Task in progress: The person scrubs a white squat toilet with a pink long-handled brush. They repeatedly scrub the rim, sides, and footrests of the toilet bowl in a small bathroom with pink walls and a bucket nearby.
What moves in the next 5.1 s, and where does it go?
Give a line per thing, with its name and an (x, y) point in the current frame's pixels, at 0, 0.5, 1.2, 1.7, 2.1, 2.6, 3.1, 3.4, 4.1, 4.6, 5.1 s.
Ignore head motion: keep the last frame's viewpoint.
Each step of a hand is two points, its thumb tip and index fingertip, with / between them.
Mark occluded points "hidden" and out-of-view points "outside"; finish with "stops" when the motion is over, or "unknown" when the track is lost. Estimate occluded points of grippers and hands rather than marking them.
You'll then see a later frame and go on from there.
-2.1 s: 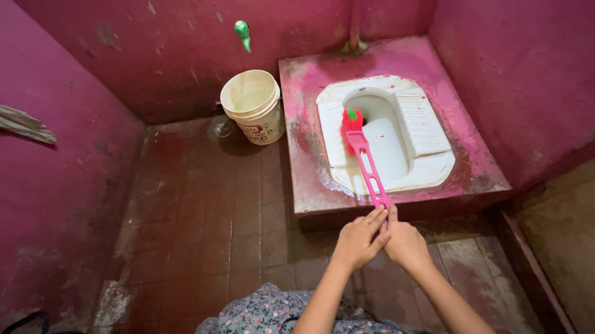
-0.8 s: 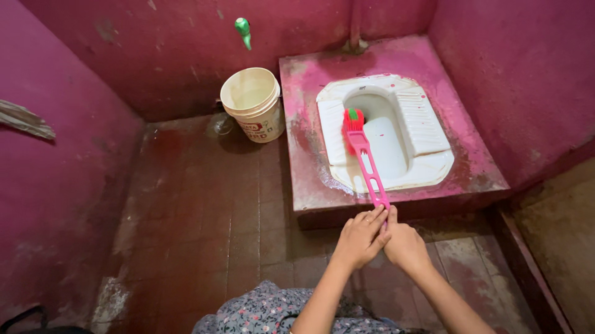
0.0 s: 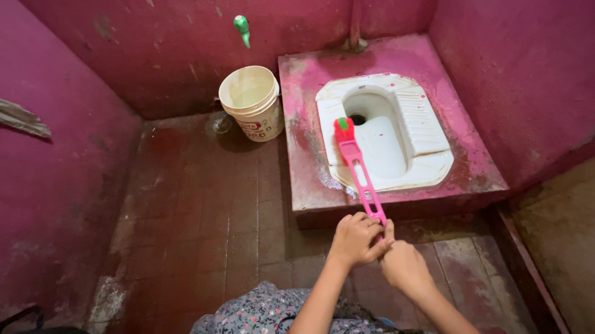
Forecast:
pink long-handled toilet brush: (361, 176) (367, 169) (359, 167) (349, 163) (353, 175) (348, 152) (341, 164) (331, 157) (325, 137) (345, 212) (317, 141)
left hand: (393, 244)/(381, 229) (390, 237)/(383, 220) (382, 233)/(373, 220) (375, 226)/(364, 205) (387, 236)/(376, 231) (370, 225)/(360, 199) (371, 226)/(363, 205) (364, 228)/(356, 203) (352, 211)/(340, 190) (387, 255)/(376, 256) (360, 222)/(342, 203)
right hand: (383, 250)/(394, 220) (384, 236)/(395, 215) (376, 238)/(386, 211) (358, 226)/(368, 207) (374, 254)/(376, 251) (359, 212)/(371, 194) (362, 234)/(369, 213) (345, 222)/(351, 210) (339, 192)/(350, 173) (398, 296)/(399, 261) (342, 193)/(348, 173)

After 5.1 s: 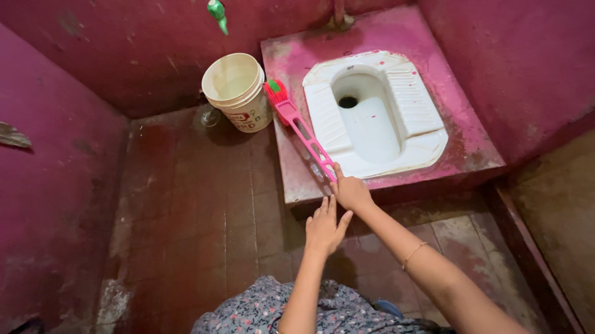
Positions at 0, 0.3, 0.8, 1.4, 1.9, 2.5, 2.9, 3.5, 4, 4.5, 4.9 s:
pink long-handled toilet brush: (304, 132) (328, 194) (321, 158) (351, 175) (330, 138) (343, 155) (353, 157) (325, 135) (348, 190) (329, 123) (348, 187)
left hand: (351, 212)/(332, 194) (360, 219)/(354, 221) (359, 217)/(348, 202) (374, 227)/(370, 210) (360, 220)/(347, 194) (386, 242)/(372, 216) (375, 237)/(366, 210) (353, 214)/(340, 188) (384, 241)/(377, 249) (350, 212)/(337, 187) (368, 229)/(359, 204)
right hand: (334, 183)/(338, 162) (383, 271)/(384, 239) (358, 218)/(364, 194) (381, 254)/(392, 226) (348, 200)/(360, 177) (363, 228)/(372, 212) (365, 227)/(378, 202) (341, 195)/(356, 175) (382, 276)/(393, 248) (341, 177)/(355, 158) (378, 268)/(389, 241)

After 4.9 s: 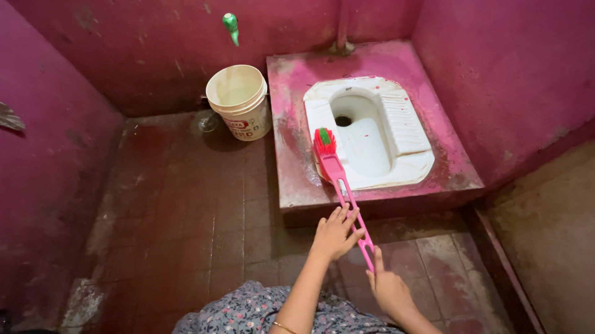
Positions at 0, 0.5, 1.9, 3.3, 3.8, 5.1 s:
pink long-handled toilet brush: (345, 192) (332, 142) (414, 122) (389, 192) (374, 189) (402, 178)
left hand: (363, 231)/(355, 208) (353, 227)/(342, 202) (377, 238)/(375, 213) (333, 240)/(331, 234) (314, 230)/(309, 225) (340, 229)/(334, 214)
right hand: (368, 272)/(380, 246) (336, 200)/(352, 181) (424, 174)/(434, 161) (329, 223)/(331, 213) (312, 216)/(318, 217) (347, 204)/(354, 206)

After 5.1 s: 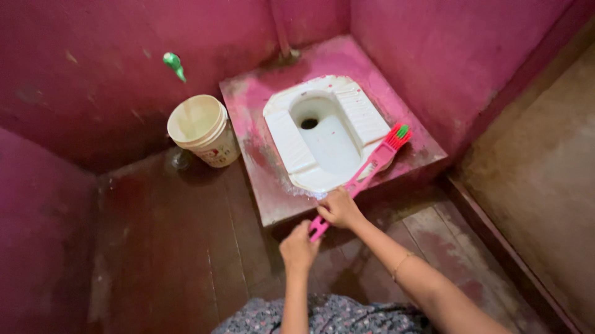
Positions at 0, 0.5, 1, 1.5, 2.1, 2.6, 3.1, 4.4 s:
pink long-handled toilet brush: (365, 173) (301, 201) (365, 192) (324, 201) (363, 180) (332, 197) (365, 182) (345, 184)
left hand: (319, 235)/(310, 221) (233, 255)/(233, 245) (311, 247)/(300, 234) (256, 254)/(245, 243) (300, 212)/(291, 205) (268, 239)/(260, 235) (324, 230)/(311, 222) (304, 244)/(296, 232)
right hand: (320, 209)/(327, 210) (251, 228)/(258, 233) (314, 218)/(321, 221) (262, 228)/(270, 229) (296, 199)/(303, 205) (264, 229)/(274, 232) (315, 213)/(322, 214) (297, 226)/(305, 226)

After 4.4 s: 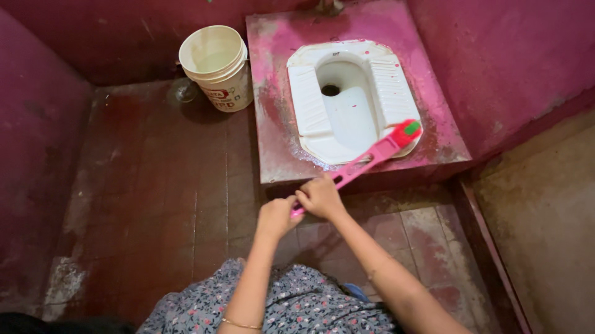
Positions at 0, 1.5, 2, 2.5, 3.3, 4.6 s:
pink long-handled toilet brush: (360, 163) (358, 157) (381, 169) (330, 174) (371, 165) (353, 171)
left hand: (301, 215)/(296, 202) (298, 205)/(299, 186) (326, 224)/(325, 209) (260, 210)/(260, 194) (306, 197)/(303, 189) (290, 205)/(280, 207)
right hand: (298, 195)/(306, 197) (304, 182)/(310, 185) (328, 202)/(333, 203) (264, 187)/(272, 194) (306, 183)/(314, 188) (287, 197)/(295, 202)

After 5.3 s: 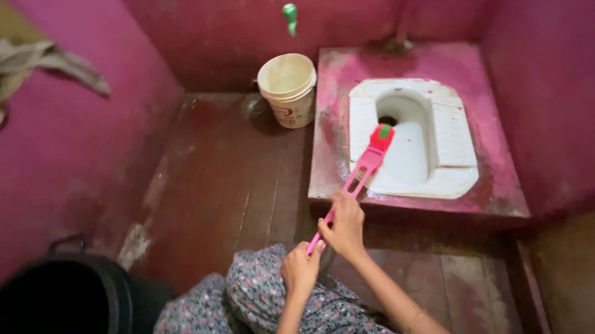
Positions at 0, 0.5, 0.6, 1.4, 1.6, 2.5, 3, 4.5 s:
pink long-handled toilet brush: (357, 181) (349, 166) (358, 163) (365, 148) (370, 183) (368, 181) (369, 152) (408, 156)
left hand: (321, 244)/(312, 254) (349, 241)/(343, 235) (355, 233)/(345, 236) (378, 219)/(373, 198) (394, 242)/(382, 244) (391, 246)/(389, 230) (384, 212)/(381, 195) (394, 236)/(393, 210)
right hand: (322, 222)/(332, 203) (352, 220)/(346, 220) (365, 214)/(357, 212) (372, 202)/(383, 185) (387, 260)/(399, 238) (384, 258)/(396, 234) (374, 222)/(381, 208) (404, 186)/(416, 180)

